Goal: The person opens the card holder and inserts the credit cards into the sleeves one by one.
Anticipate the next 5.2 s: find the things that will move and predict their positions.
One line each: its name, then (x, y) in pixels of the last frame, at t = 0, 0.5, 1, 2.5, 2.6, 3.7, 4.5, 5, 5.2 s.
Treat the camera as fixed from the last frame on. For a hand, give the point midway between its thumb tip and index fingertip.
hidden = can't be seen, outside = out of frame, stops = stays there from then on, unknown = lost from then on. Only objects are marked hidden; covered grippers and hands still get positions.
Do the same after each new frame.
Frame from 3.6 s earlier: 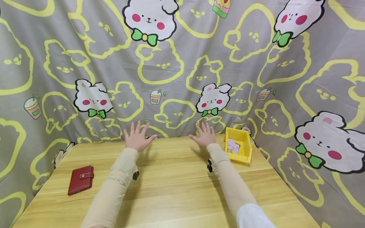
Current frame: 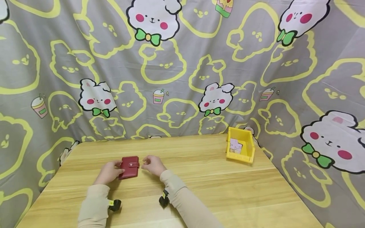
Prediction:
red card holder: (129, 167) (141, 166) (154, 165) (182, 165) stops
left hand: (121, 168) (135, 166) (148, 165) (178, 166) (178, 166) (177, 167) (177, 166) (176, 167) (179, 168)
right hand: (141, 165) (149, 166) (162, 165) (189, 166) (188, 165) (186, 165) (204, 167) stops

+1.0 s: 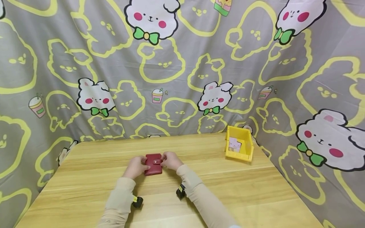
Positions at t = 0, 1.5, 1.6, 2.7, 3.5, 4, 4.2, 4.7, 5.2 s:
red card holder: (153, 164) (181, 164) stops
left hand: (147, 164) (177, 165) (177, 165) (176, 166) (176, 165) (176, 166) (179, 167) (183, 172) (180, 167)
right hand: (161, 164) (188, 165) (187, 164) (185, 164) (203, 166) stops

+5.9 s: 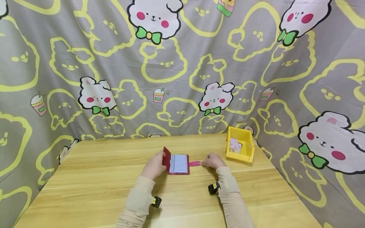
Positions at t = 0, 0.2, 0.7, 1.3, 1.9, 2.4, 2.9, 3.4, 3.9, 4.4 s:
left hand: (165, 163) (161, 165) (159, 170) stops
right hand: (205, 165) (205, 165) (205, 165) (205, 165) (209, 154) (232, 130) (236, 134) (234, 139) (236, 137) (239, 143)

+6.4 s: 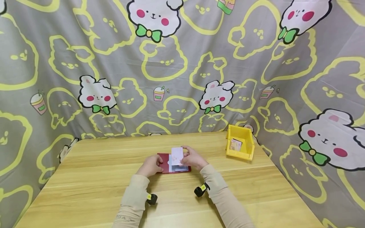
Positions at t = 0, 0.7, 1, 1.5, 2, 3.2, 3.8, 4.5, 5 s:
pale pink credit card: (177, 156) (174, 158) (171, 157) (167, 158) (168, 161) (170, 162) (176, 162) (180, 161) (175, 159)
left hand: (162, 168) (169, 160) (167, 159) (162, 160) (163, 162) (166, 164) (172, 163) (179, 171) (175, 168)
right hand: (181, 156) (178, 157) (184, 152) (197, 154) (200, 161) stops

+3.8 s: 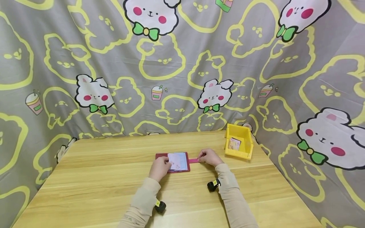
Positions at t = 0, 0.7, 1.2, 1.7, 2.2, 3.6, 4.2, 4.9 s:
pale pink credit card: (174, 161) (179, 161) (173, 159) (166, 161) stops
left hand: (170, 163) (177, 171) (174, 167) (160, 168) (158, 171) stops
right hand: (199, 161) (199, 161) (199, 161) (199, 161) (199, 161) (233, 132) (235, 139) (238, 136)

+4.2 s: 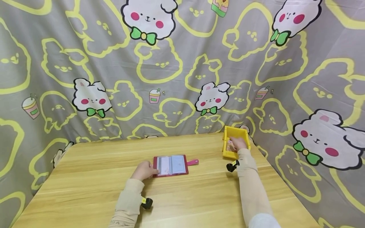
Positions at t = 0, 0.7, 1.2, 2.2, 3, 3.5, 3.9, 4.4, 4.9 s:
tan credit card: (231, 146) (230, 145) (230, 145) (234, 134) (197, 147) (179, 159) (175, 163) (173, 163) (170, 163)
right hand: (233, 140) (235, 138) (233, 140) (238, 132) (202, 144) (183, 156) (177, 160) (176, 160) (174, 160)

